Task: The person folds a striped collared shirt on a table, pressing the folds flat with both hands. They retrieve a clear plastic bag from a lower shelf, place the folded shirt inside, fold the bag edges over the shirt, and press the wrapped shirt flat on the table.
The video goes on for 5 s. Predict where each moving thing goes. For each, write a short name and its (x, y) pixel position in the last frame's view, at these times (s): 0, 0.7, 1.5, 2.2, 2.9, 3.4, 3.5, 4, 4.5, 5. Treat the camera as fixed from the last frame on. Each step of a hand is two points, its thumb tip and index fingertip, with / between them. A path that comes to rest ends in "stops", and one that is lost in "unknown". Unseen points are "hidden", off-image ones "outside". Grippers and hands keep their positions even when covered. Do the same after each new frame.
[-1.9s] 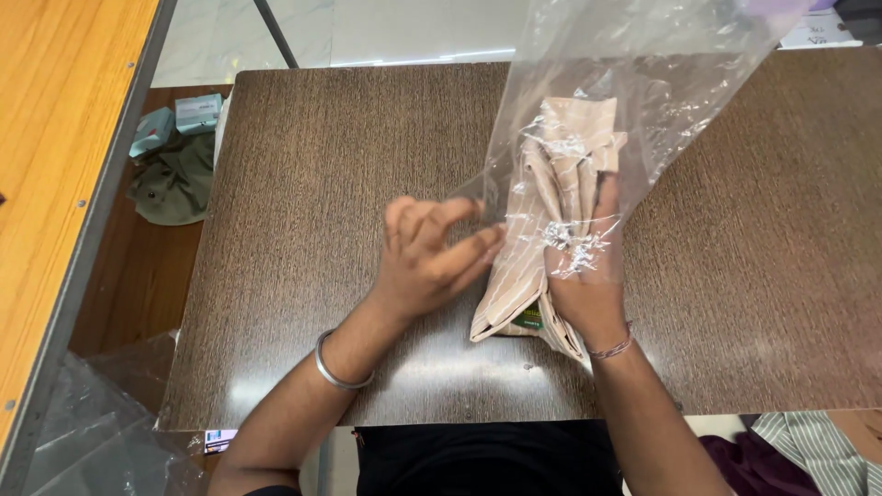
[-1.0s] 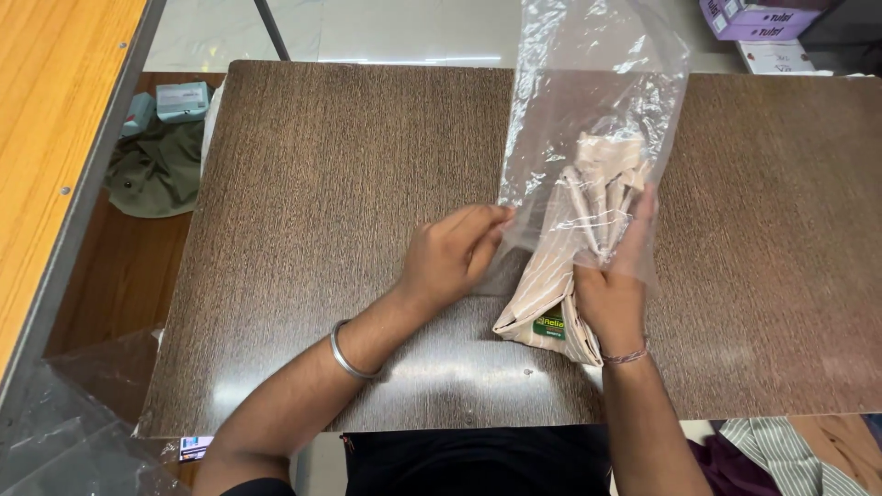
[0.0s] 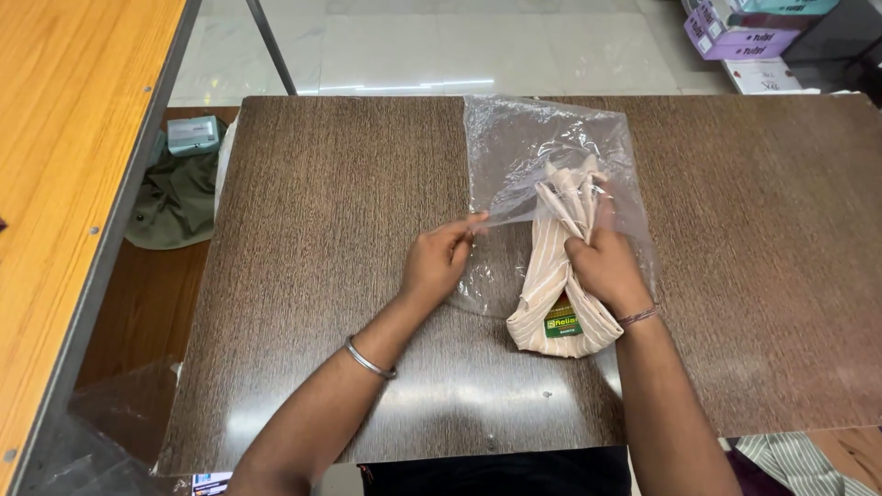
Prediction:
peach striped collared shirt: (565, 259) (560, 235) (563, 221) (555, 219) (544, 224) (542, 224) (540, 227) (540, 222) stops
left hand: (463, 237)/(483, 211) (470, 250)/(494, 231) (466, 254)/(494, 232) (470, 236)/(483, 216) (471, 233)/(468, 221) (467, 234)/(461, 228) (467, 235)/(463, 229) (470, 237)/(465, 233) (469, 236)/(465, 230) (462, 235)/(458, 227)
right hand: (574, 241)/(602, 180) (577, 229)/(624, 163) (572, 206)/(610, 140) (602, 202)/(618, 139) (586, 206)/(609, 156) (579, 223)/(600, 185) (576, 219)/(605, 172) (576, 228)/(579, 199) (589, 229)/(586, 212) (526, 315)/(533, 259)

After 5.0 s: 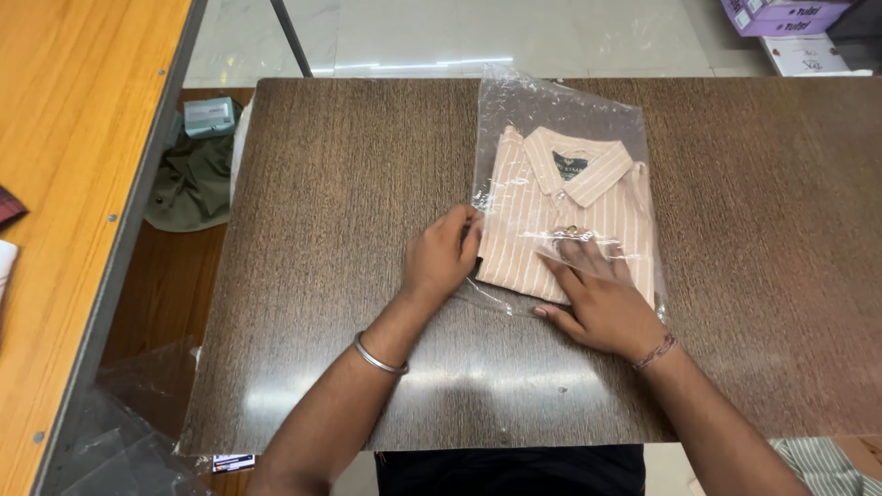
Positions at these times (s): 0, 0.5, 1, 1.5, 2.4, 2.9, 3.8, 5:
peach striped collared shirt: (566, 215) (566, 195) (566, 166) (565, 172) (547, 168) (558, 171) (544, 176) (554, 176)
left hand: (477, 224)/(474, 215) (474, 226)/(478, 208) (480, 225)/(480, 207) (480, 229)/(476, 210) (481, 234)/(479, 207) (480, 232)/(481, 216) (479, 243)/(481, 222) (475, 240)/(476, 223)
right hand: (541, 308)/(550, 251) (557, 281)/(544, 238) (572, 241)/(576, 213) (529, 253)/(542, 206) (503, 242)/(489, 211) (544, 218)/(556, 173) (549, 146)/(594, 120) (548, 276)/(552, 225)

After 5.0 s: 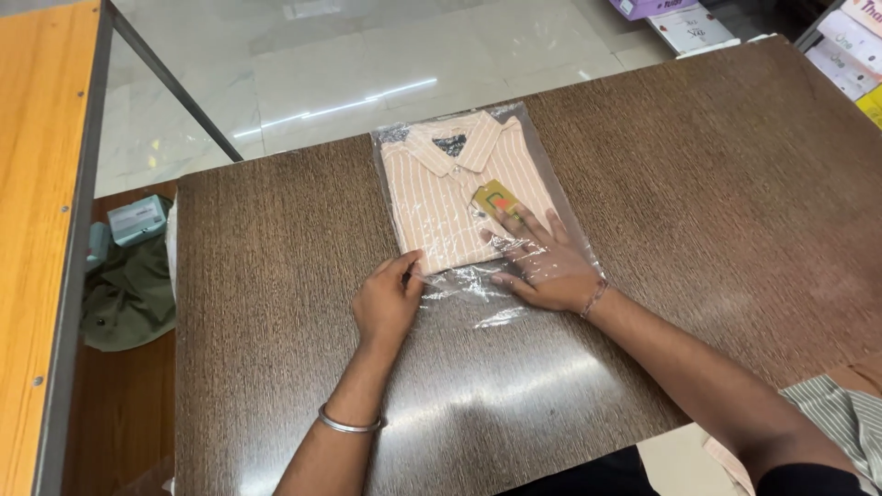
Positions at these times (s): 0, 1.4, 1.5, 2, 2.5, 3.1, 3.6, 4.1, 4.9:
peach striped collared shirt: (469, 192) (506, 183) stops
clear plastic bag: (477, 211) (500, 195) (498, 193) (492, 191) (486, 189) (490, 185) (488, 180) (487, 189) (484, 190)
left hand: (418, 268)/(415, 252) (408, 268)/(419, 248) (412, 266)/(419, 247) (410, 265)/(415, 251) (410, 261)/(411, 254) (415, 267)/(419, 252) (406, 257)/(404, 249) (412, 264)/(393, 240) (403, 255)/(395, 260)
right hand: (495, 282)/(486, 234) (615, 225)/(584, 205) (615, 224)/(584, 206) (605, 238)/(588, 213) (601, 224)/(587, 213) (602, 236)/(584, 221) (592, 220)/(590, 212) (592, 223)/(587, 212) (589, 213)/(594, 225)

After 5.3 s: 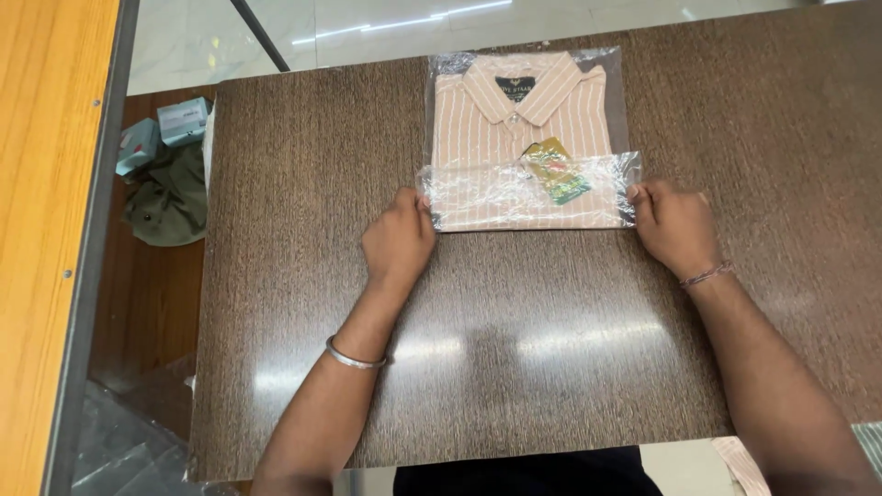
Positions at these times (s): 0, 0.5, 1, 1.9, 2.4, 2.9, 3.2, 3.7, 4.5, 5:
clear plastic bag: (528, 145) (529, 153) (536, 164) (531, 194) (529, 196) (519, 195) (519, 198) (515, 205) (515, 211) (520, 214)
left hand: (423, 204)/(416, 203) (428, 209)/(407, 189) (428, 222)/(416, 195) (426, 247)/(419, 224) (425, 249)/(417, 218) (437, 209)/(422, 178) (544, 149)/(524, 113) (468, 122)/(445, 98) (512, 135)/(503, 107) (505, 145)/(494, 117)
right hand: (636, 190)/(643, 192) (637, 201)/(647, 198) (661, 189)/(680, 172) (510, 105)/(532, 68) (519, 103)/(537, 75) (523, 102)/(539, 81) (522, 109)/(537, 86) (526, 109)/(537, 91) (510, 134)/(510, 104) (527, 121)/(547, 83)

